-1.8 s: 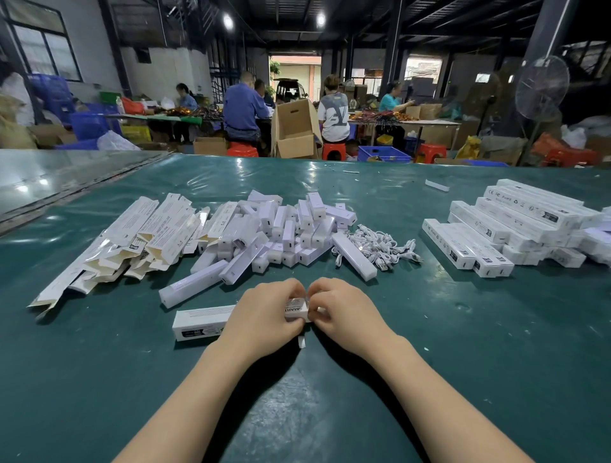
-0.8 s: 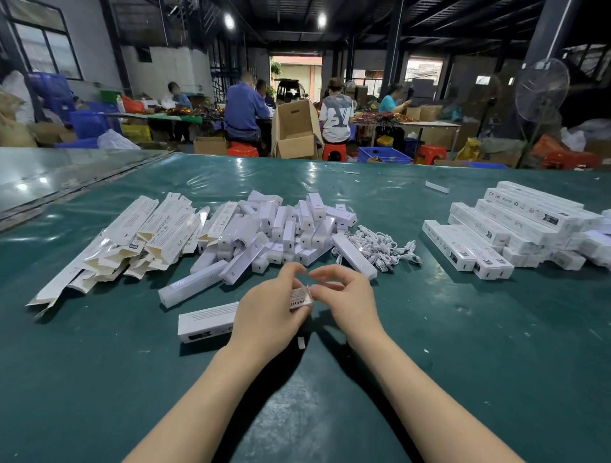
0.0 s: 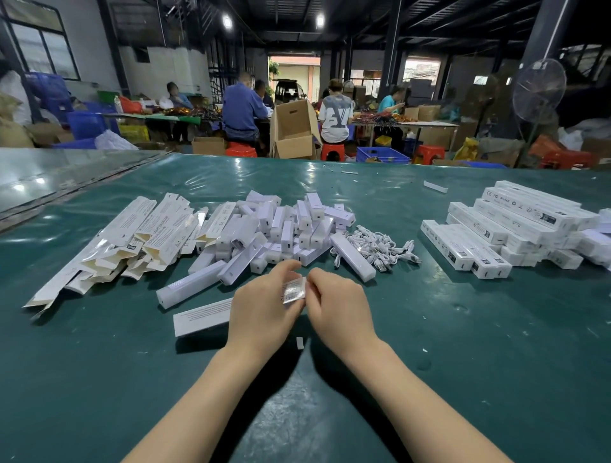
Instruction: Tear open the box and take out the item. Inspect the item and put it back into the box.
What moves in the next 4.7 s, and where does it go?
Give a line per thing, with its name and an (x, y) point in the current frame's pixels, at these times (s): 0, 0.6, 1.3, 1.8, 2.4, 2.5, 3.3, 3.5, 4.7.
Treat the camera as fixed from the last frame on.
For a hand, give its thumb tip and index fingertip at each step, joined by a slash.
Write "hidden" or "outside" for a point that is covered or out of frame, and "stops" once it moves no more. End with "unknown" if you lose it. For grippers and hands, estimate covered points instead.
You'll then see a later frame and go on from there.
white printed lamp box: (241, 308) (284, 303) (483, 231) (485, 238) stops
white printed lamp box: (175, 237) (175, 237) (175, 237) (175, 237) (175, 237) (179, 234) (339, 257) (359, 273) (370, 269)
left hand: (305, 288)/(301, 257) (285, 304)/(286, 284) (306, 292)/(293, 258) (297, 297)/(291, 269) (189, 266)/(172, 248) (190, 265)/(187, 256) (304, 275)/(309, 274) (319, 294)/(318, 284) (315, 301)/(314, 290)
right hand: (305, 281)/(311, 296) (334, 312)/(323, 291) (485, 250)/(510, 248) (353, 285)/(344, 279) (332, 297)/(320, 297) (332, 296)/(320, 298) (321, 262)/(316, 256) (333, 266)/(334, 258) (341, 262)/(335, 269)

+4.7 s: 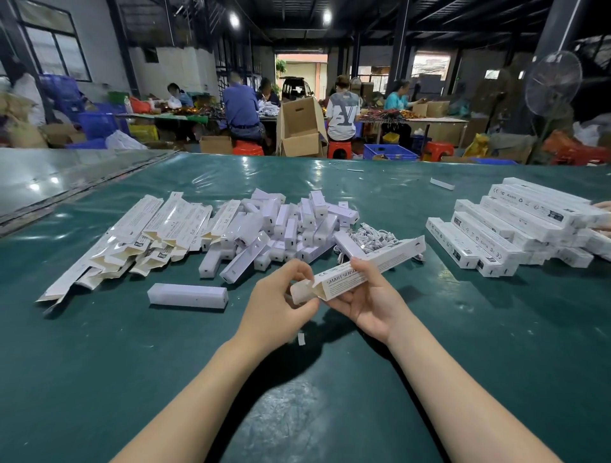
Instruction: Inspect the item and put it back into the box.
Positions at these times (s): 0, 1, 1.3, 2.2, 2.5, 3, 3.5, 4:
white printed lamp box: (368, 267) (371, 267) (372, 268) (372, 268) (376, 268) (376, 270) (397, 268) (340, 255)
left hand: (315, 299)/(313, 288) (326, 289)/(325, 269) (307, 275)/(301, 266) (312, 283)/(314, 281) (316, 278)/(310, 275) (311, 278)/(304, 274) (342, 298)/(338, 248) (214, 303)/(213, 285)
right hand: (342, 260)/(335, 267) (360, 266)/(335, 263) (365, 264)/(337, 259) (357, 265)/(331, 261) (363, 265)/(337, 261) (361, 267)/(337, 261) (376, 259)/(357, 248) (357, 273)/(359, 270)

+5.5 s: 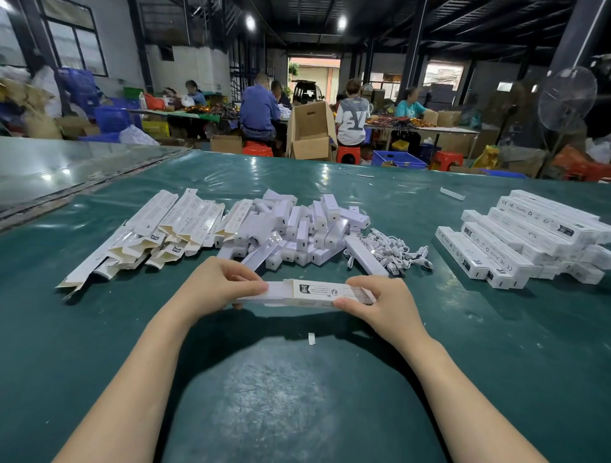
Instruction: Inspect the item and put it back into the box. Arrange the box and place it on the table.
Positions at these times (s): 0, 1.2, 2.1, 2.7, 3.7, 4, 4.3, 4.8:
white printed lamp box: (332, 294) (278, 229) (257, 324) (254, 328) (252, 308) (259, 308) stops
coiled white USB cable: hidden hidden (391, 277) (385, 288) (331, 294) (333, 305) hidden hidden
left hand: (270, 287)/(267, 286) (284, 248)/(276, 241) (319, 315)/(341, 305) (318, 316)/(336, 304) (311, 301)/(321, 284) (317, 310)/(329, 290) (321, 309)/(330, 271) (321, 302)/(323, 270)
right hand: (332, 297)/(342, 282) (387, 280)/(382, 260) (388, 275)/(388, 282) (380, 291)/(375, 286) (325, 300)/(326, 290) (329, 310)/(328, 305) (323, 305)/(322, 302) (319, 302)/(316, 293)

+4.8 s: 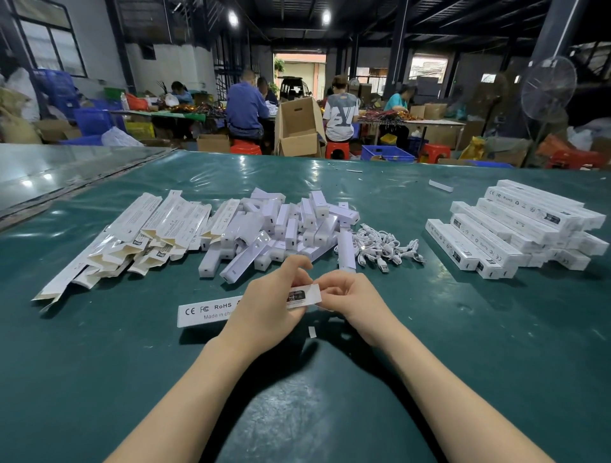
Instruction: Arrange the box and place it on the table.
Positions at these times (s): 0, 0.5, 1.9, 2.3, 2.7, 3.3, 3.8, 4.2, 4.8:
white printed lamp box: (248, 306) (238, 316) (243, 328) (239, 316) (234, 322) (246, 307) (249, 303) (234, 300) (218, 298)
left hand: (311, 302)/(313, 269) (302, 312)/(282, 293) (319, 319)/(318, 304) (311, 299)/(312, 282) (306, 303)/(307, 290) (317, 308)/(313, 252) (319, 302)/(318, 243) (298, 287)/(296, 234) (282, 274)/(275, 234)
right hand: (310, 302)/(306, 294) (310, 306)/(314, 291) (315, 308)/(310, 311) (310, 288)/(314, 275) (311, 298)/(295, 287) (307, 289)/(316, 290) (309, 288)/(317, 298) (303, 290)/(303, 294) (296, 318)/(274, 267)

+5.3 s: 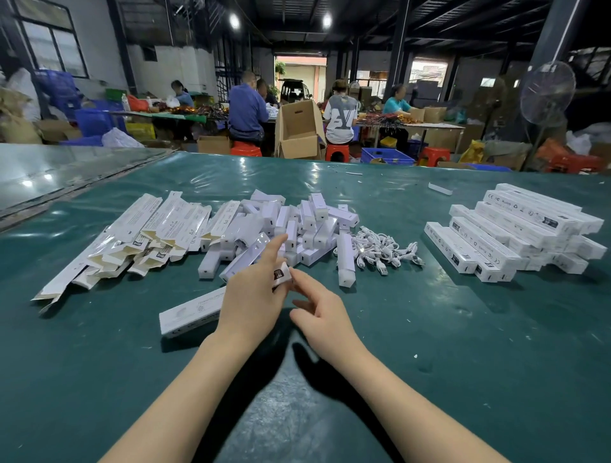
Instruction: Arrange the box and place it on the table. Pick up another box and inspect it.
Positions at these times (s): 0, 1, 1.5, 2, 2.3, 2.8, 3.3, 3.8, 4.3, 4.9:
white printed lamp box: (225, 301) (352, 248) (468, 236) (462, 240) stops
white printed lamp box: (221, 221) (221, 221) (221, 221) (221, 221) (221, 221) (223, 222) (221, 222) (221, 223) (258, 217) (363, 280)
left hand: (288, 275)/(285, 228) (312, 285)/(321, 235) (302, 296)/(309, 260) (290, 295)/(301, 280) (234, 255)/(234, 244) (229, 253)/(227, 227) (208, 246)/(216, 241) (213, 244)/(213, 239) (238, 238)/(247, 240) (328, 309)/(325, 278)
right hand: (300, 314)/(272, 271) (384, 254)/(402, 249) (473, 261)/(489, 246) (377, 286)/(372, 277) (364, 293)/(356, 289) (362, 294)/(353, 290) (362, 292)/(352, 289) (362, 291)/(352, 289) (348, 263)/(354, 252) (361, 261)/(367, 261)

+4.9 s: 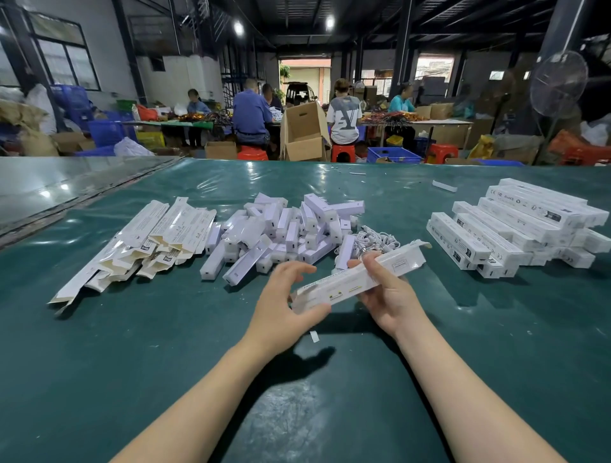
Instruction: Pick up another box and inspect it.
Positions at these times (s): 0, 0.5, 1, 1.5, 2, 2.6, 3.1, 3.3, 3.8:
white printed lamp box: (359, 277) (362, 273) (367, 271) (377, 272) (378, 271) (378, 268) (365, 272) (373, 267) (373, 267)
left hand: (327, 306)/(324, 276) (318, 288)/(305, 269) (310, 288)/(307, 272) (315, 290)/(312, 285) (314, 289)/(314, 283) (310, 285)/(307, 271) (293, 280)/(287, 270) (297, 276)/(293, 271) (294, 266)/(294, 267)
right hand: (359, 259)/(365, 259) (368, 253)/(369, 257) (378, 251)/(376, 252) (398, 255)/(386, 252) (396, 261)/(383, 250) (363, 254)/(357, 260) (351, 278)/(325, 262) (362, 271)/(337, 253) (369, 272)/(339, 254)

